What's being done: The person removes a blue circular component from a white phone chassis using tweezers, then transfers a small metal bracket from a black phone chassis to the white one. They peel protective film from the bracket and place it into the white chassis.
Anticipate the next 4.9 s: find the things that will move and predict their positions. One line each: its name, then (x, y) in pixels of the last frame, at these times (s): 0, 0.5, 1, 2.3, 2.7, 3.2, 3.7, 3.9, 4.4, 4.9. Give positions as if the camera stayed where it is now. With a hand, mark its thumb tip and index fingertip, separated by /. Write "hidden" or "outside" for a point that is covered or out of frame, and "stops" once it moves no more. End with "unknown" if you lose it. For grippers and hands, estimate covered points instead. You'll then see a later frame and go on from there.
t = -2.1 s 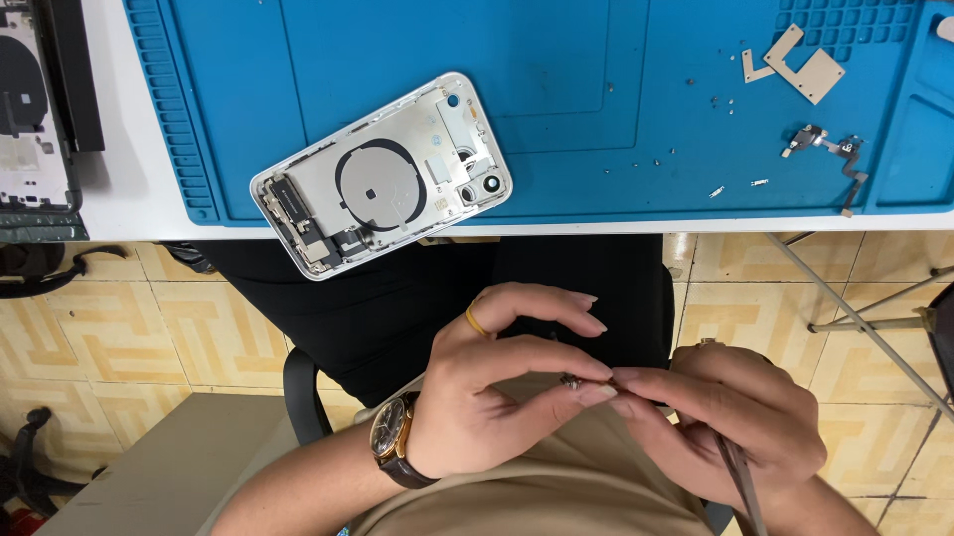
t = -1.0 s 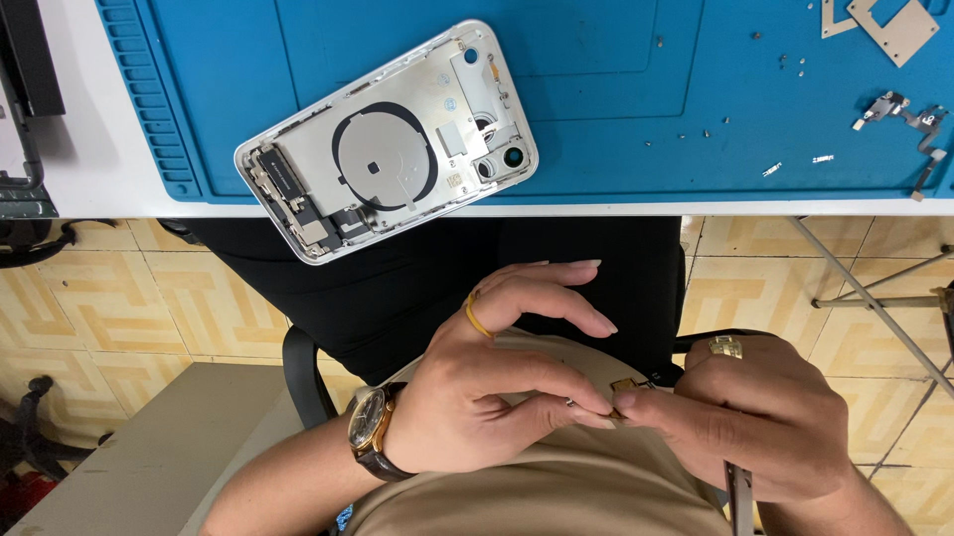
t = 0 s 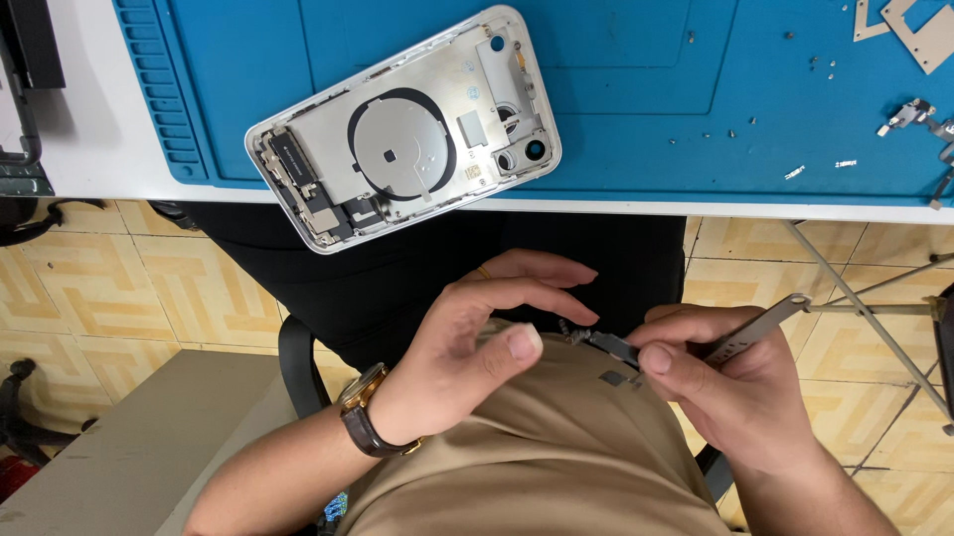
black and gold flex cable with metal brackets: (608, 347) (610, 321) (603, 321) (591, 317) (600, 340) (614, 318) (606, 327) (598, 344) (577, 411) hidden
metal tweezers: (750, 333) (758, 339) (732, 330) (692, 312) (710, 331) (722, 317) (721, 332) (723, 343) (734, 380) (817, 520)
left hand: (537, 342)/(593, 328) (594, 350)/(592, 349) (586, 356)/(579, 357) (574, 363)/(575, 338) (585, 387)/(580, 351) (589, 389)/(580, 331) (577, 375)/(596, 304) (589, 387)/(590, 339) (566, 410)/(576, 391) (597, 418)/(597, 416)
right hand: (650, 360)/(630, 355) (651, 349)/(629, 332) (631, 348)/(619, 334) (613, 354)/(619, 335) (622, 365)/(629, 340) (631, 369)/(644, 337) (622, 370)/(635, 354) (623, 379)/(650, 353) (628, 378)/(620, 342) (690, 460)/(712, 434)

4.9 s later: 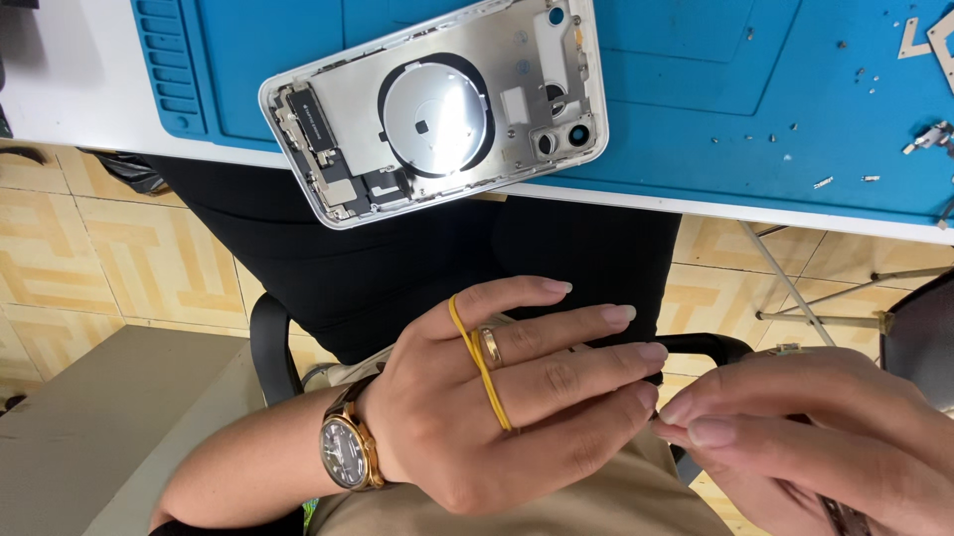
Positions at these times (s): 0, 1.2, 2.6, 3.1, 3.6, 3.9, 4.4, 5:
metal tweezers: (842, 517) (807, 497) (818, 486) (810, 484) (809, 475) (816, 477) (796, 474) (813, 470)
left hand: (640, 413)/(635, 411) (645, 401)/(627, 411) (664, 407)/(652, 409) (668, 421)/(666, 410) (664, 409)/(666, 407) (660, 417)/(649, 412) stops
right hand: (709, 457)/(742, 431) (690, 428)/(676, 387) (705, 429)/(714, 329) (701, 433)/(689, 329) (710, 429)/(700, 356) (705, 424)/(750, 353) (704, 420)/(700, 369) (709, 420)/(717, 368)

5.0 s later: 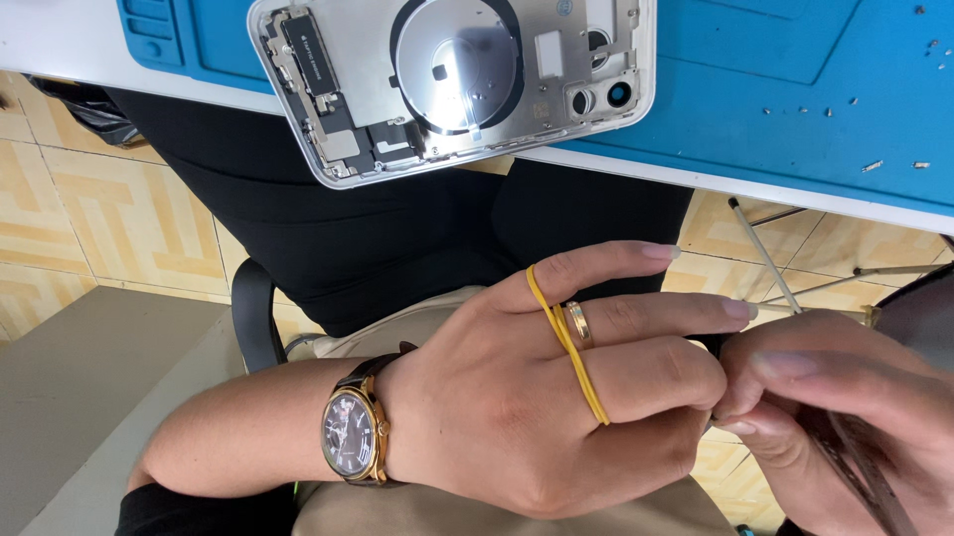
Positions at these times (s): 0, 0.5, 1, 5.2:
metal tweezers: (862, 473) (886, 472) (885, 466) hidden
left hand: (709, 406)/(696, 399) (709, 424)/(709, 421) (692, 394)/(679, 411) (197, 304)/(222, 308)
right hand: (743, 414)/(759, 360) (754, 425)/(792, 334) (745, 425)/(787, 348) outside

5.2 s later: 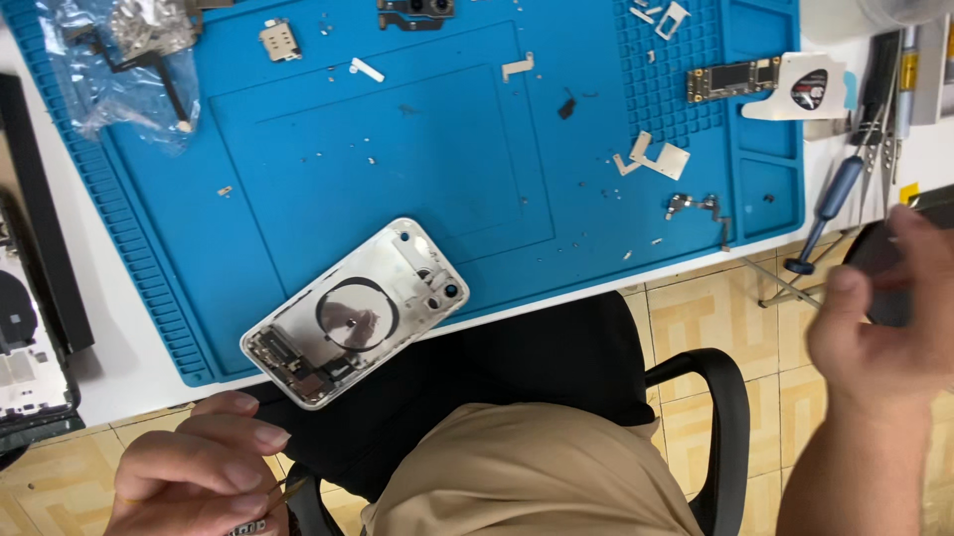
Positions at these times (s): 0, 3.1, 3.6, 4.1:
black and gold flex cable with metal brackets: (261, 518) hidden hidden (482, 502)

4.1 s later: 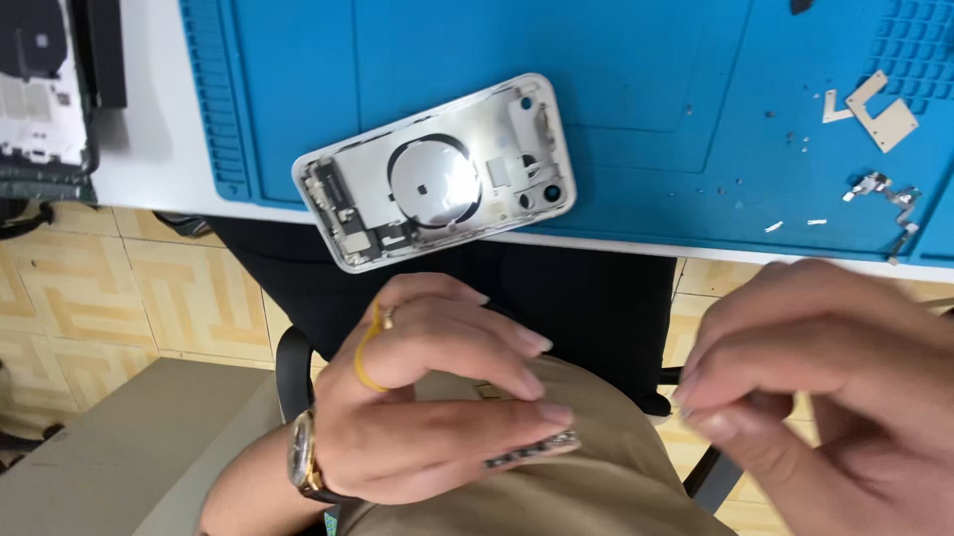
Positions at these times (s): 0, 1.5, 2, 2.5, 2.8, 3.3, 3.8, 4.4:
black and gold flex cable with metal brackets: (532, 447) (574, 423) (570, 415) (539, 381) (531, 375) (581, 484) (569, 469) (570, 456)
tiny silver metal clip: hidden (611, 439) (611, 429) (610, 420) (614, 435) (621, 464) (626, 462) (619, 451)
left hand: (550, 425)/(549, 427) (572, 441)/(551, 477) (564, 440)/(554, 460) (561, 423)/(547, 436) (556, 427)/(547, 432) (595, 446)/(551, 440) (573, 491)/(573, 468) (572, 481)/(573, 460)

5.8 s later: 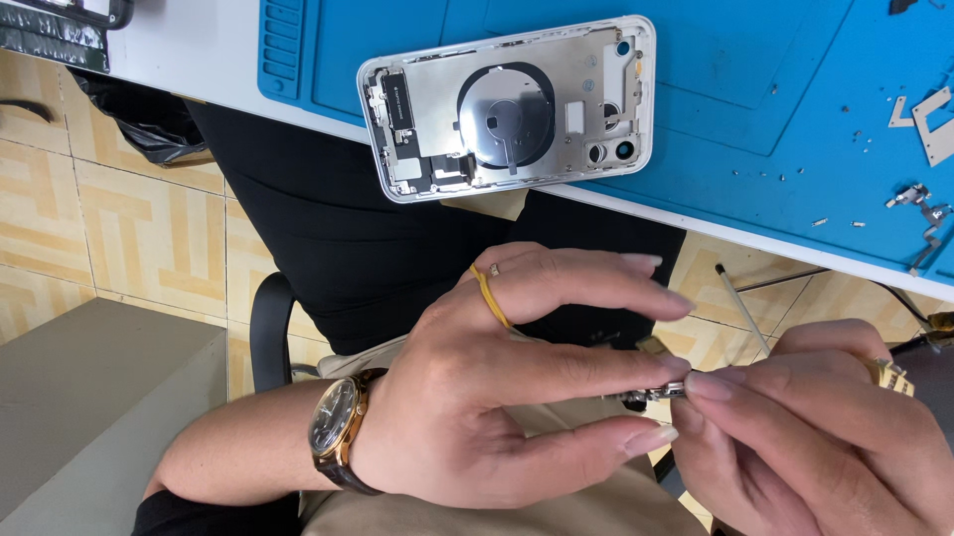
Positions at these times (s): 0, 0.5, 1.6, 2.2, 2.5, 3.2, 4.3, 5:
black and gold flex cable with metal brackets: (650, 390) (669, 375) (675, 391) (681, 404) (690, 409) (687, 438) (675, 384) (666, 377)
tiny silver metal clip: (675, 389) (688, 389) (679, 410) (684, 434) (691, 442) (690, 448) hidden hidden
left hand: (652, 428)/(676, 382) (645, 450)/(680, 341) (632, 396)/(662, 420) (639, 418)/(671, 443) (655, 426)/(671, 444) (659, 448)/(688, 442) (638, 409)/(680, 420) (648, 402)/(673, 429)
right hand: (690, 404)/(706, 391) (695, 401)/(718, 386) (689, 422)/(716, 409) (687, 434)/(714, 421) (683, 456)/(714, 425) (689, 459)/(711, 425) (700, 426)/(728, 414) (695, 421)/(724, 406)

